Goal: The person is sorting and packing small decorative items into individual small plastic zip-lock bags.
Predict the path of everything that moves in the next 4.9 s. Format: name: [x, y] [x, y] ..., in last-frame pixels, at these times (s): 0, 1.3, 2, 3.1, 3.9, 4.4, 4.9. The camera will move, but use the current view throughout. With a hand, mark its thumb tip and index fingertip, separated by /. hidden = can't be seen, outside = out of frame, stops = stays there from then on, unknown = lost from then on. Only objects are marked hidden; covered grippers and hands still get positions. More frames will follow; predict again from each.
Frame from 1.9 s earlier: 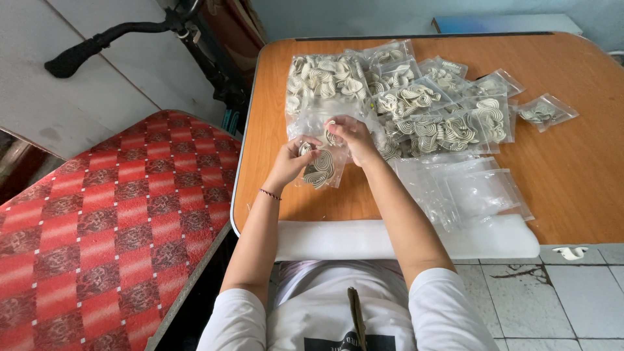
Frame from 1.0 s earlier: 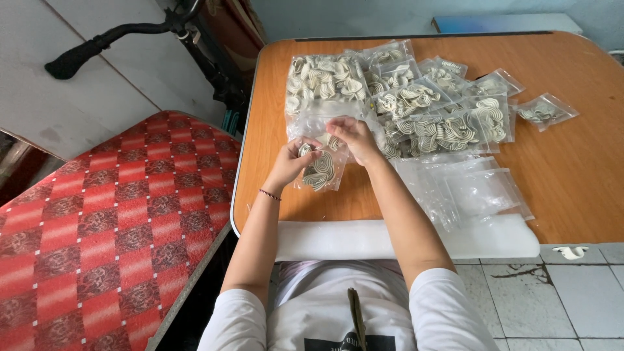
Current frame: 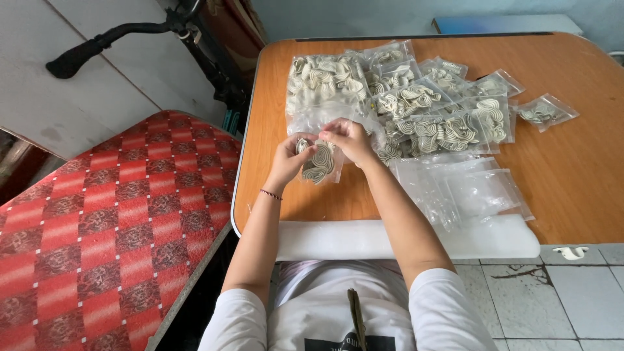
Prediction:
small clear zip-lock bag of striped pieces: [319, 150] [313, 129] [313, 130] [315, 135] [246, 105] stops
left hand: [319, 150]/[316, 139] [314, 142]/[307, 132] [314, 142]/[308, 133] [318, 144]/[313, 134] [256, 124]/[249, 119] stops
right hand: [319, 135]/[323, 128] [316, 139]/[323, 131] [317, 132]/[322, 130] [319, 127]/[320, 122] [321, 142]/[319, 141] [299, 152]/[300, 142] [324, 137]/[325, 140]

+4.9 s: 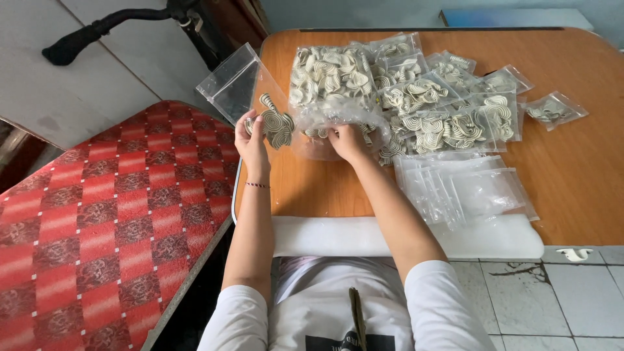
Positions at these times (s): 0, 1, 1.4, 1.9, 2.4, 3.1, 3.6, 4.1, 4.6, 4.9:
small clear zip-lock bag of striped pieces: [250, 97] [253, 97] [255, 98] [285, 113] [314, 132] [322, 134] [323, 136] [323, 136] [313, 120] [314, 120]
curled striped cream piece: hidden hidden [329, 135] [342, 131] [368, 92] [357, 97] [353, 101] [348, 111] [314, 112] [316, 113]
left hand: [260, 117]/[253, 112] [264, 118]/[257, 113] [265, 118]/[258, 113] [291, 127]/[286, 118] [315, 143]/[312, 133] [322, 149]/[323, 140] [324, 150]/[323, 138] [325, 150]/[325, 139] [313, 137]/[309, 122] [315, 138]/[311, 122]
right hand: [327, 131]/[328, 134] [336, 130]/[343, 132] [335, 134]/[338, 139] [346, 123]/[344, 121] [369, 96]/[378, 82] [353, 103]/[362, 88] [355, 102]/[363, 91] [354, 102]/[358, 104] [345, 108]/[344, 101] [344, 109]/[346, 99]

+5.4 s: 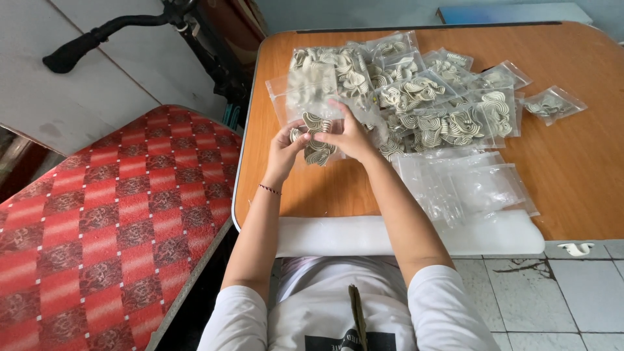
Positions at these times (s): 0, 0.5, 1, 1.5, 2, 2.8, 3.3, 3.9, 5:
small clear zip-lock bag of striped pieces: [306, 119] [299, 118] [287, 109] [286, 108] [288, 110] [296, 117] [311, 124] [314, 126] [315, 128]
curled striped cream piece: [312, 121] [305, 118] [293, 112] [291, 112] [291, 112] [297, 116] [311, 123] stops
left hand: [310, 134]/[303, 118] [303, 132]/[297, 119] [299, 129]/[290, 116] [300, 130]/[289, 116] [302, 133]/[291, 119] [307, 136]/[299, 123] [318, 144]/[313, 127] stops
right hand: [312, 142]/[330, 105] [310, 149]/[318, 138] [309, 133]/[317, 131] [308, 132]/[315, 130] [313, 131]/[319, 126] [308, 124]/[315, 117] [318, 119]/[320, 117] [322, 117]/[325, 112] [324, 119]/[325, 110]

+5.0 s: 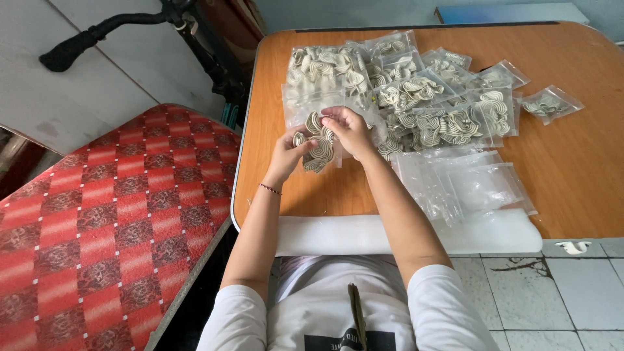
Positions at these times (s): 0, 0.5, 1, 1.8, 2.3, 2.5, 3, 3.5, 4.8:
small clear zip-lock bag of striped pieces: [314, 128] [312, 126] [280, 109] [264, 102] [259, 101] [261, 102] [264, 103] [285, 116] [315, 140]
curled striped cream piece: [314, 123] [313, 124] [287, 114] [269, 113] [264, 111] [265, 111] [268, 113] [288, 119] hidden
round striped cream piece: hidden hidden hidden hidden hidden hidden [332, 138] [334, 111] [341, 115]
left hand: [321, 143]/[316, 129] [318, 142]/[313, 126] [295, 129]/[287, 113] [279, 124]/[273, 113] [274, 121]/[266, 112] [275, 123]/[268, 111] [278, 123]/[269, 111] [299, 131]/[292, 116] [322, 159]/[322, 138]
right hand: [323, 119]/[324, 110] [320, 126]/[319, 119] [341, 107]/[339, 110] [336, 140]/[339, 127] [341, 138]/[342, 127] [343, 130]/[341, 127] [337, 132]/[335, 128] [344, 115]/[343, 100] [344, 111]/[344, 105]

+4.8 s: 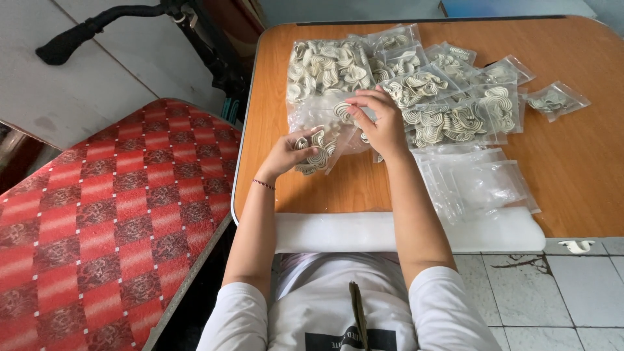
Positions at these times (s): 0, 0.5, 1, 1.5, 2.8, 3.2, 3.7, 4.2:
small clear zip-lock bag of striped pieces: [316, 137] [296, 118] [284, 109] [273, 105] [317, 140] [318, 140] [318, 140] [251, 100]
round striped cream piece: [343, 111] [308, 109] [294, 100] [280, 102] hidden hidden hidden [257, 103]
small striped cream fragment: hidden hidden hidden hidden [346, 103] [348, 100] [307, 95] [270, 90]
left hand: [323, 155]/[323, 134] [309, 135]/[304, 118] [297, 126]/[289, 107] [288, 122]/[279, 106] [318, 158]/[319, 138] [320, 159]/[321, 138] [318, 159]/[320, 136] [269, 119]/[261, 103]
right hand: [346, 107]/[346, 101] [361, 99]/[360, 96] [345, 136]/[343, 131] [329, 139]/[336, 132] [343, 108]/[343, 104] [350, 104]/[349, 104] stops

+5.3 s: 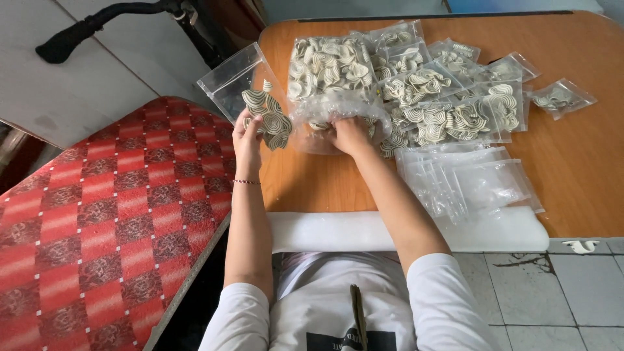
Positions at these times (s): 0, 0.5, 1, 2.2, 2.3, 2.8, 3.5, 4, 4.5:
small clear zip-lock bag of striped pieces: [249, 97] [245, 95] [240, 95] [260, 100] [264, 101] [295, 122] [323, 133] [324, 136] [269, 105]
round striped cream piece: [254, 99] [251, 99] [246, 99] [266, 106] [269, 108] hidden hidden hidden hidden
small striped cream fragment: [267, 86] [263, 86] [258, 84] [280, 93] [284, 94] hidden hidden hidden hidden
round striped cream piece: hidden hidden hidden hidden hidden [349, 97] [339, 107] hidden hidden
left hand: [261, 118]/[256, 106] [259, 117]/[254, 107] [253, 118]/[251, 109] [279, 120]/[268, 107] [283, 122]/[271, 108] [308, 136]/[302, 124] [329, 150]/[325, 136] [333, 145]/[332, 131] [285, 121]/[279, 111]
right hand: [330, 134]/[335, 132] [328, 124]/[334, 126] [311, 121]/[320, 127] [313, 135]/[317, 138] [312, 143]/[316, 140] [355, 95]/[352, 97] [348, 102]/[349, 100] [313, 104]/[313, 104] [335, 87]/[333, 79]

